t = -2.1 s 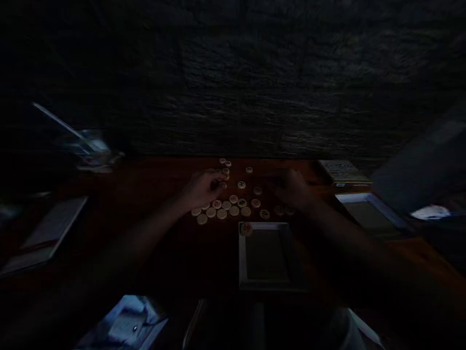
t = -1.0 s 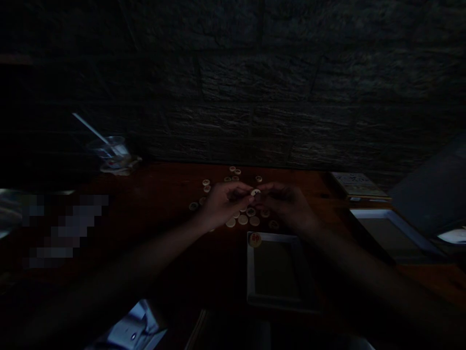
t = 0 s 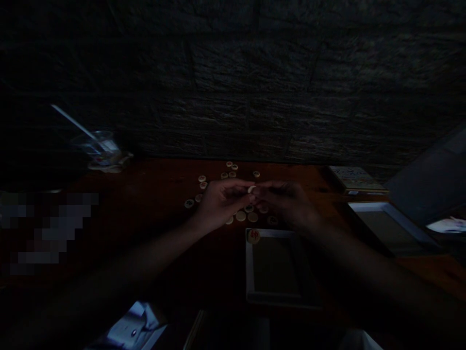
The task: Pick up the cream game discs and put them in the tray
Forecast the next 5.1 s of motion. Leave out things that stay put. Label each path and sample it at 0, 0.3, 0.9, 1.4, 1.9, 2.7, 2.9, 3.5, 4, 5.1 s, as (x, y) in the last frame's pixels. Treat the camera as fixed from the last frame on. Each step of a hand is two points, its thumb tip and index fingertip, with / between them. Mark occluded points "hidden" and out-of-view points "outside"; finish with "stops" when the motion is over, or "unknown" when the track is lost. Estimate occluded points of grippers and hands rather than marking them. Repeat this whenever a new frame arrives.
left hand: (257, 199)/(257, 186) (254, 193)/(255, 187) (257, 204)/(259, 193) (256, 202)/(256, 186) (252, 191)/(254, 184) (256, 200)/(255, 184) (254, 200)/(254, 185) (255, 189)/(256, 200) (255, 192)/(254, 204) (257, 195)/(258, 205)
right hand: (252, 192)/(249, 192) (252, 197)/(250, 191) (247, 197)/(253, 200) (252, 194)/(252, 190) (252, 191)/(248, 189) (252, 192)/(251, 188) (249, 194)/(248, 194) (252, 199)/(249, 184) (250, 205)/(245, 186) (251, 205)/(245, 188)

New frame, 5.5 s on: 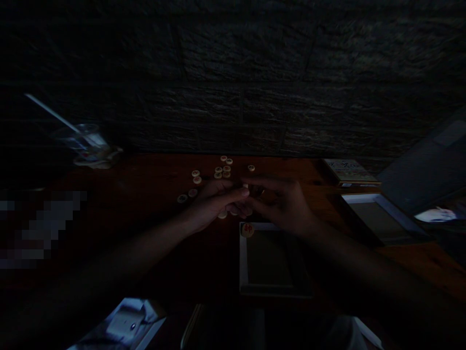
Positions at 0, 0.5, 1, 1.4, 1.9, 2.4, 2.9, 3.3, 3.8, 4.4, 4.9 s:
left hand: (251, 190)/(252, 199) (250, 189)/(251, 198) (250, 189)/(252, 199) (250, 191)/(253, 193) (250, 189)/(248, 180) (252, 195)/(252, 183) (249, 194)/(252, 182) (248, 189)/(248, 176) (252, 195)/(252, 181) (248, 191)/(247, 176) (246, 183)/(248, 176)
right hand: (244, 200)/(238, 182) (244, 200)/(239, 181) (245, 199)/(240, 183) (244, 200)/(240, 185) (248, 189)/(245, 177) (243, 190)/(250, 188) (243, 188)/(248, 191) (244, 189)/(245, 184) (244, 187)/(247, 190) (244, 189)/(244, 185) (249, 192)/(244, 183)

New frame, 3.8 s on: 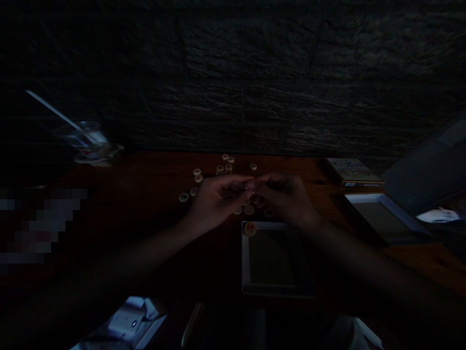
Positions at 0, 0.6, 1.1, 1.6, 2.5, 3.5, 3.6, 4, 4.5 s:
cream game disc with black character: (251, 186) (249, 182) (250, 184) (249, 182) (264, 228) stops
left hand: (255, 194)/(255, 180) (251, 190)/(250, 175) (249, 182)/(250, 174) (249, 184)/(248, 174) (259, 198)/(263, 204) (256, 195)/(260, 201) (250, 185)/(253, 191) (225, 163)/(230, 161) (231, 174)/(237, 173)
right hand: (247, 186)/(250, 189) (247, 188)/(247, 183) (252, 191)/(247, 182) (249, 191)/(245, 178) (276, 236)/(267, 236) (274, 234)/(264, 237) (280, 230)/(269, 231) (280, 150)/(276, 152) (257, 176)/(247, 168)

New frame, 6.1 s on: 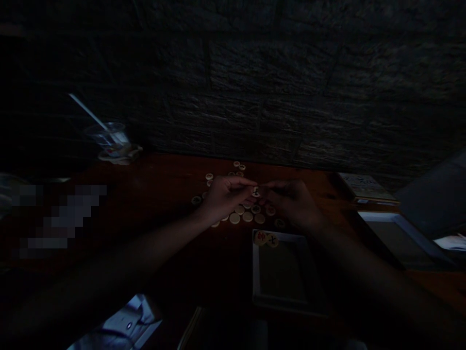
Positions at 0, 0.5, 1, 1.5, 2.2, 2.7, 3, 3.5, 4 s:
left hand: (259, 190)/(259, 186) (265, 205)/(263, 194) (264, 201)/(263, 183) (262, 197)/(264, 190) (262, 198)/(263, 183) (259, 198)/(261, 185) (260, 194)/(256, 187) (261, 189)/(258, 199) (262, 189)/(257, 201)
right hand: (257, 190)/(255, 192) (253, 191)/(259, 200) (256, 191)/(256, 190) (255, 189)/(257, 197) (256, 190)/(256, 189) (256, 189)/(254, 194) (257, 189)/(256, 185) (254, 197)/(249, 187) (254, 199)/(250, 186)

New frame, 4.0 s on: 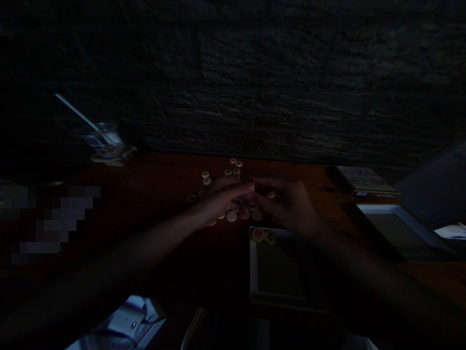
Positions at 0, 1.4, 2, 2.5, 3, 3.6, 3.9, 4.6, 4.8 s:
left hand: (258, 184)/(254, 196) (258, 185)/(257, 196) (257, 184)/(259, 189) (258, 184)/(254, 174) (258, 185)/(256, 178) (260, 193)/(256, 180) (261, 199)/(255, 184) (259, 183)/(255, 178) (255, 179)/(253, 178)
right hand: (250, 194)/(246, 181) (249, 196)/(246, 182) (249, 197)/(245, 182) (253, 186)/(252, 177) (255, 178)/(254, 181) (254, 187)/(255, 179) (251, 187)/(256, 185) (254, 188)/(254, 179) (253, 189)/(251, 180)

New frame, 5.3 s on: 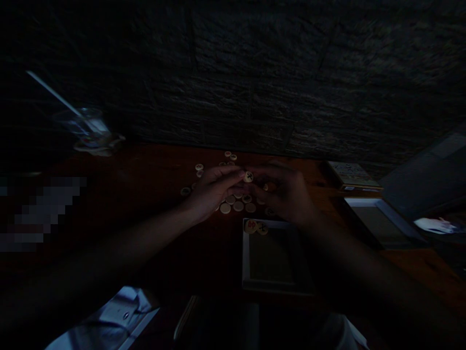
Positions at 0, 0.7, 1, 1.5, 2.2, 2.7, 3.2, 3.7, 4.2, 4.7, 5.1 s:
cream game disc with black character: (248, 176) (248, 177) (277, 205) (263, 226) stops
cream game disc with red character: hidden hidden hidden hidden (228, 179) (228, 179) (228, 179) (228, 179) (227, 179) (252, 185) (257, 188)
left hand: (248, 172)/(252, 174) (248, 166)/(254, 185) (238, 159)/(249, 177) (243, 171)/(249, 178) (234, 162)/(237, 167) (230, 166)/(234, 169) (212, 151)/(217, 154) (224, 168)/(225, 168) (232, 181)/(231, 180) (259, 188)/(255, 180) (263, 199)/(260, 185)
right hand: (248, 187)/(241, 170) (247, 187)/(244, 175) (279, 212)/(277, 205) (272, 233)/(266, 232) (280, 190)/(275, 188) (272, 184)/(263, 179) (283, 196)/(280, 196) (264, 195)/(260, 198) (262, 190)/(260, 194) (254, 186)/(249, 185) (253, 185)/(255, 192)

